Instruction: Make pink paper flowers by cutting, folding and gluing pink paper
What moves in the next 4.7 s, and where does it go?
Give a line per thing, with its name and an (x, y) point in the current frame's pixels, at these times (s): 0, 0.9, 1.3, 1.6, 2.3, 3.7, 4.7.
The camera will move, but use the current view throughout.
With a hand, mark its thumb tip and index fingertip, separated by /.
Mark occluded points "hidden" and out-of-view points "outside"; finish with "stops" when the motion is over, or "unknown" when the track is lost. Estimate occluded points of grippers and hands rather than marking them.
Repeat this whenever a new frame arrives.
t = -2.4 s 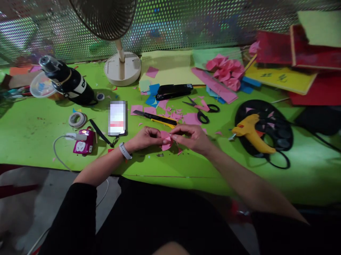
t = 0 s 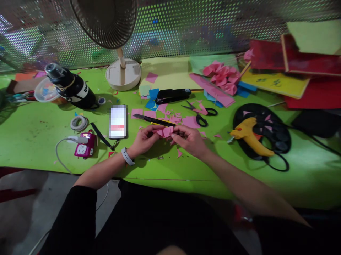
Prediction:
right hand: (170, 136)/(169, 137) (168, 134)/(167, 134) (169, 135)/(165, 134) (169, 135)/(164, 134) (170, 134)/(165, 130) (168, 130)/(164, 128) (173, 129)/(170, 127)

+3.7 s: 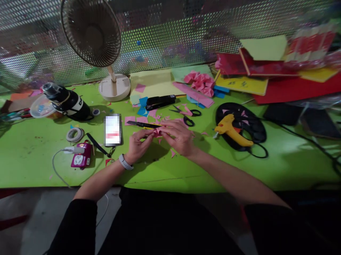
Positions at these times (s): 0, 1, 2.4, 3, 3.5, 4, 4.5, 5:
left hand: (155, 136)/(157, 131) (152, 132)/(155, 127) (154, 134)/(157, 128) (155, 136)/(159, 130) (152, 137)/(158, 131) (152, 139)/(159, 133) (153, 139)/(156, 135) (153, 148)/(159, 136)
right hand: (160, 133)/(156, 131) (164, 131)/(161, 130) (167, 128)/(163, 125) (166, 131)/(163, 129) (166, 133)/(160, 132) (163, 136)/(157, 136) (160, 138)/(155, 139) (158, 145)/(149, 137)

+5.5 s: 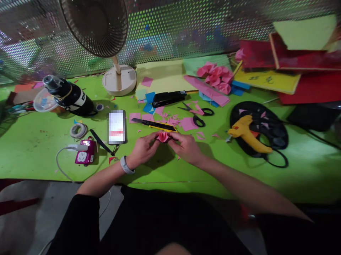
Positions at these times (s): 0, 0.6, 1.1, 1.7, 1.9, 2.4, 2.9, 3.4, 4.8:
folded pink paper flower: (163, 137) (163, 134) (164, 135) (163, 134) (163, 134) (164, 134) (163, 134) (178, 110) (179, 110)
left hand: (159, 140)/(165, 134) (159, 137)/(160, 131) (159, 136)/(159, 133) (160, 136)/(162, 129) (159, 136)/(160, 131) (160, 137)/(161, 132) (160, 136)/(157, 137) (162, 138)/(161, 139) (163, 138)/(161, 137)
right hand: (166, 140)/(160, 138) (167, 138)/(164, 130) (168, 138)/(164, 133) (167, 136)/(164, 133) (168, 136)/(166, 131) (168, 136)/(164, 133) (168, 135)/(164, 132) (185, 113)/(183, 111) (225, 91)/(221, 88)

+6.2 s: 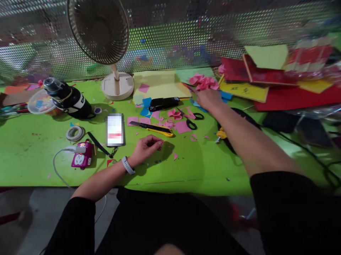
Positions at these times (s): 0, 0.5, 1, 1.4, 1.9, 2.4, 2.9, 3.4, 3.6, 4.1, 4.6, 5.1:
wide pink paper strip: hidden (191, 88) (193, 88) (200, 81) (165, 107) (147, 125) (154, 137) (157, 141) (160, 142) (157, 132) (157, 133) (162, 138)
left hand: (163, 144)/(162, 143) (170, 159)/(172, 158) (169, 159)/(173, 157) (170, 159)/(172, 157) (156, 136)/(155, 121) (148, 126)/(151, 128) (161, 142)/(161, 140) (153, 130)/(156, 134) (156, 133)/(158, 137) (157, 135)/(162, 137) (158, 136)/(162, 140) (163, 139)/(165, 147)

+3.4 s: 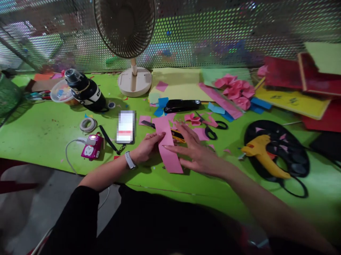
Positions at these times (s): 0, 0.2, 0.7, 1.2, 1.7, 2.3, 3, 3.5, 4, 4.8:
wide pink paper strip: (168, 145) (170, 147) (170, 135) (170, 136) (176, 142) (179, 147) (182, 146) (169, 128) (178, 131) (176, 129)
left hand: (166, 133)/(167, 137) (168, 136)/(169, 140) (169, 139)/(174, 141) (170, 140)/(174, 144) (175, 145)/(176, 152) (177, 148)/(170, 157) (182, 161)/(180, 163) (174, 145)/(170, 145) (173, 146)/(172, 140) (173, 145)/(171, 139)
right hand: (179, 155)/(166, 151) (175, 151)/(169, 152) (172, 146)/(175, 148) (171, 145)/(174, 149) (181, 138)/(183, 138) (179, 138)/(182, 145) (182, 137)/(186, 144) (171, 147)/(176, 154) (174, 147)/(174, 150) (176, 147)/(177, 150)

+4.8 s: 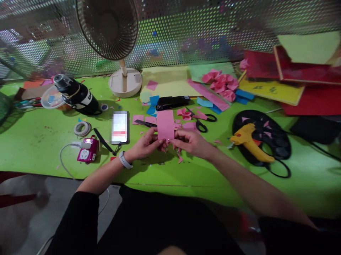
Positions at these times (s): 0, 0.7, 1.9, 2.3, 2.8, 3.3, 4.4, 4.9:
wide pink paper strip: (166, 125) (204, 97) stops
black-handled scissors: (199, 120) (199, 120) (198, 118) (204, 119) (210, 118) (179, 132) (175, 141) (173, 140)
left hand: (165, 141)/(163, 135) (165, 141)/(167, 134) (161, 134)/(160, 134) (161, 134)/(159, 134) (160, 133)/(159, 133) (158, 131)/(154, 129) (156, 128)/(156, 129) (158, 130)/(157, 131)
right hand: (169, 143)/(171, 146) (197, 116)/(206, 116) (201, 126)/(208, 118) (204, 127)/(212, 125) (209, 127)/(218, 130) (181, 142)/(186, 138) (172, 152)/(179, 147) (171, 152)/(178, 147)

